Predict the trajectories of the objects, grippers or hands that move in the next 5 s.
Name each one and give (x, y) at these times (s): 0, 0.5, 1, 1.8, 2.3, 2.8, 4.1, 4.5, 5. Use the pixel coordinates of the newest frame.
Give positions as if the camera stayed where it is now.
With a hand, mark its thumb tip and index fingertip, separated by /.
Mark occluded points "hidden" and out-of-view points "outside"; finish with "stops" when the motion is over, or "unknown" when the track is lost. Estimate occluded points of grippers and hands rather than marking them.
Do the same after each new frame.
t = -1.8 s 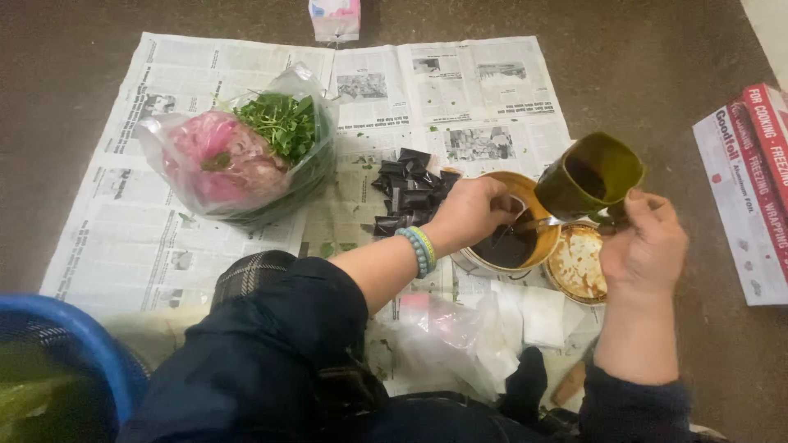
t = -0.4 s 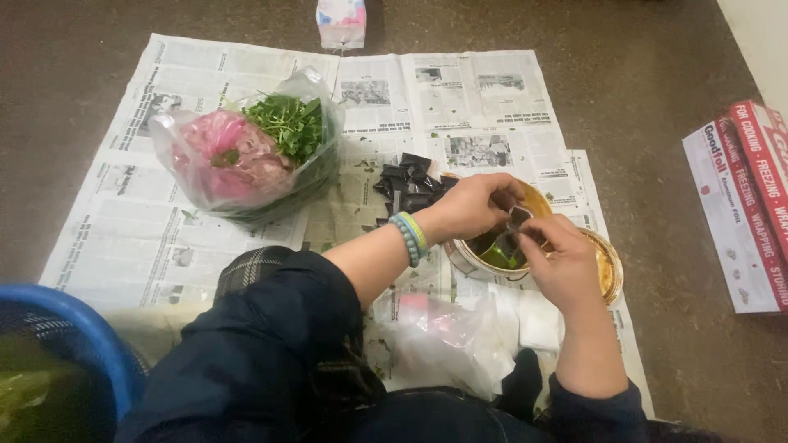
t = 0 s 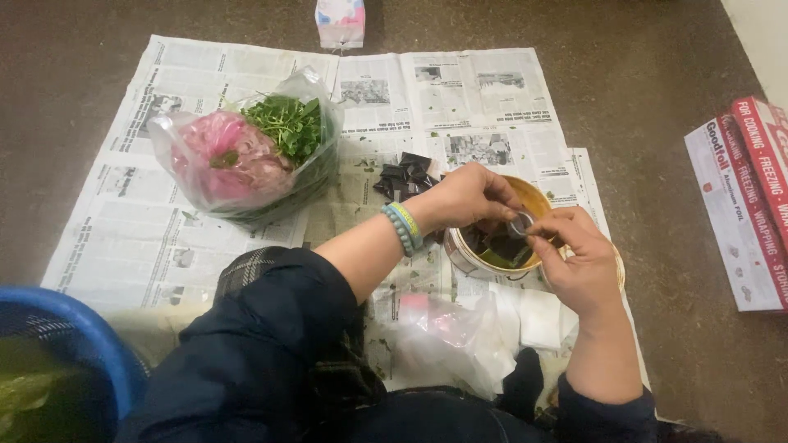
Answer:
left hand: (514, 220)/(519, 211) (524, 210)/(524, 204) (526, 224)/(520, 216) (528, 226)/(520, 224) (522, 214)/(515, 218) (530, 227)/(523, 221) (525, 234)/(513, 225) (523, 224)/(505, 217) (539, 234)/(523, 209)
right hand: (530, 238)/(530, 233) (539, 229)/(559, 212) (533, 234)/(545, 218) (531, 232)/(549, 220) (534, 232)/(544, 229) (543, 231)/(557, 224) (527, 237)/(544, 227) (532, 236)/(549, 226) (541, 228)/(563, 225)

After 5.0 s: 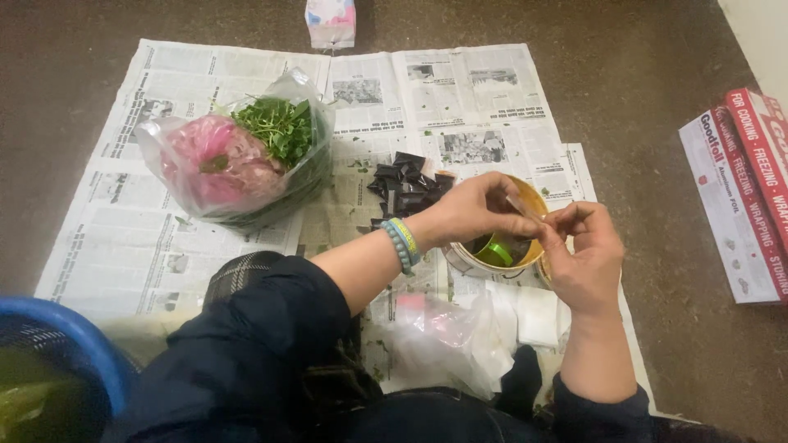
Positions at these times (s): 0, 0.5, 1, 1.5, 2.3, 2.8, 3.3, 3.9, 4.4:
small zip pouch of dark sauce: (522, 214) (522, 222) (527, 209) (514, 200) hidden hidden hidden hidden hidden
left hand: (536, 230)/(519, 205) (530, 266)/(522, 244) (534, 241)/(525, 230) (520, 224)/(510, 220) (459, 189)/(441, 165) (496, 194)/(489, 182) (515, 202)/(514, 195) (555, 200)/(557, 200) (540, 185)/(538, 184)
right hand: (537, 224)/(559, 220) (550, 219)/(579, 217) (559, 216)/(577, 216) (562, 218)/(575, 216) (547, 246)/(554, 239) (484, 343)/(483, 343) (441, 328)/(438, 323) (478, 342)/(481, 343) (487, 341)/(488, 347)

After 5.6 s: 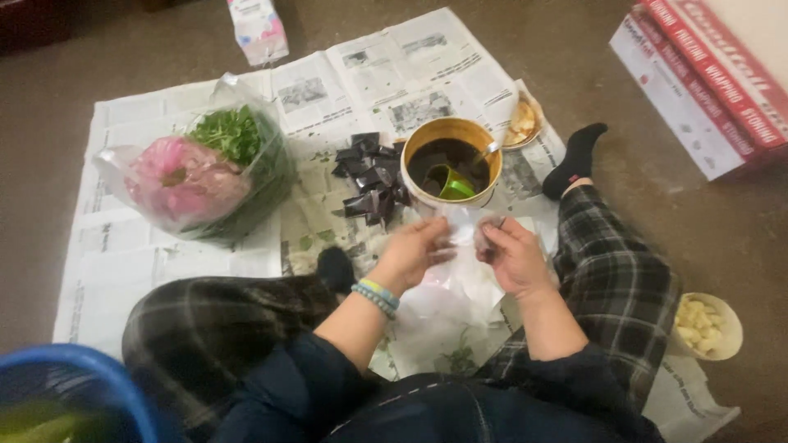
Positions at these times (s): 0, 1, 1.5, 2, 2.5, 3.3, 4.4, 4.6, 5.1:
green plastic cup: (449, 183) (449, 183) (449, 183) (449, 183) (449, 183) (449, 183) (456, 208) (453, 200) (475, 137)
small zip pouch of dark sauce: (461, 230) (451, 191) (460, 185) (463, 164) (470, 152) (413, 102) (420, 152) (430, 180) (442, 192)
white and yellow sauce bucket: (451, 169) (451, 169) (451, 169) (451, 169) (451, 169) (457, 171) (461, 185) stops
left hand: (444, 219)/(446, 222) (452, 201)/(452, 204) (456, 184)/(453, 195) (456, 168)/(445, 178) (460, 158)/(457, 154) (419, 114)/(415, 111) (421, 166)/(413, 161) (428, 190)/(422, 187) (446, 201)/(437, 197)
right hand: (483, 225)/(486, 223) (458, 214)/(454, 188) (469, 199)/(462, 192) (474, 173)/(472, 159) (483, 157)/(483, 144) (487, 203)/(493, 206) (462, 205)/(469, 199) (458, 204)/(464, 202) (499, 157)/(512, 156)

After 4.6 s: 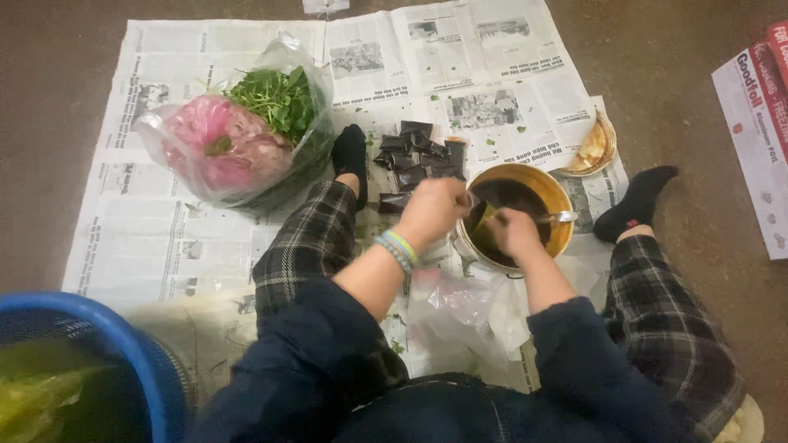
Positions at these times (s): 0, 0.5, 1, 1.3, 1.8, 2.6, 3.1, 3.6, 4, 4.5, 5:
green plastic cup: (485, 221) (537, 182) (543, 181) (548, 177) (546, 186) hidden hidden hidden hidden hidden hidden
small zip pouch of dark sauce: (469, 203) (480, 219) (485, 215) (485, 214) (481, 214) (494, 236) (498, 242) (502, 248) (503, 251) (500, 251) (504, 243)
left hand: (466, 214)/(459, 209) (482, 230)/(474, 224) (482, 222)/(476, 215) (480, 223)/(475, 217) (482, 222)/(472, 219) (486, 241)/(483, 234) (492, 251)/(490, 243) (487, 238)/(492, 235) (495, 247)/(495, 244) (500, 258)/(496, 256) (484, 229)/(484, 228)
right hand: (488, 224)/(493, 221) (554, 198)/(569, 201) (557, 202)/(575, 197) (559, 199)/(576, 195) (582, 205)/(583, 204) (502, 253)/(500, 231) (505, 259)/(503, 241) (515, 262)/(514, 243) (509, 264)/(513, 234) (511, 264)/(514, 237) (524, 254)/(536, 232)

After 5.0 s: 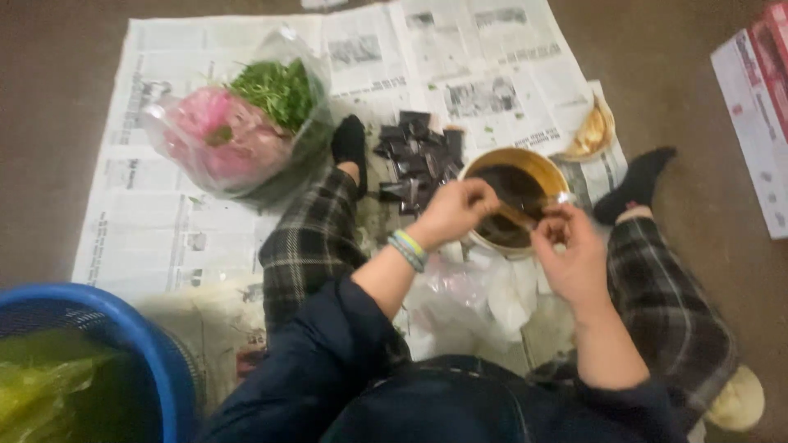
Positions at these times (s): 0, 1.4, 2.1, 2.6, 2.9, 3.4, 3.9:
clear plastic bag of empty pouches: (456, 293) (465, 283) (465, 269) (474, 277) (468, 277) (463, 286) (463, 286)
left hand: (493, 208)/(493, 207) (456, 265)/(458, 264) (477, 170)/(471, 169) (479, 167)/(469, 147) (475, 157)/(467, 151) (481, 151)/(476, 155) (476, 151)/(474, 151)
right hand: (534, 232)/(547, 209) (467, 294)/(471, 291) (489, 291)/(488, 292) (481, 301)/(486, 287) (501, 273)/(502, 278) (525, 271)/(535, 276) (566, 256)/(573, 255)

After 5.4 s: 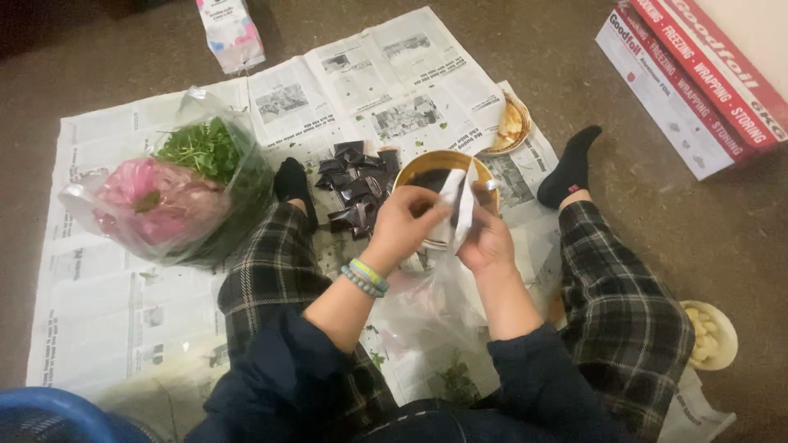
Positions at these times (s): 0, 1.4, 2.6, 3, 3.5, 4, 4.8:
small zip pouch of dark sauce: (445, 218) (442, 205) (447, 195) (446, 197) (449, 196) (457, 202) (463, 205)
white paper napkin: (459, 203) (451, 211) (457, 201) (461, 209) (458, 212) (463, 219) (471, 222)
left hand: (447, 213)/(438, 203) (438, 216)/(435, 206) (460, 219)/(450, 214) (455, 215)/(445, 207) (452, 216)/(442, 208) (459, 222)/(449, 213) (469, 220)/(459, 215)
right hand: (468, 202)/(479, 186) (452, 199)/(476, 170) (443, 194)/(471, 164) (457, 186)/(478, 169) (466, 196)/(471, 167) (463, 201)/(479, 182) (471, 201)/(501, 176)

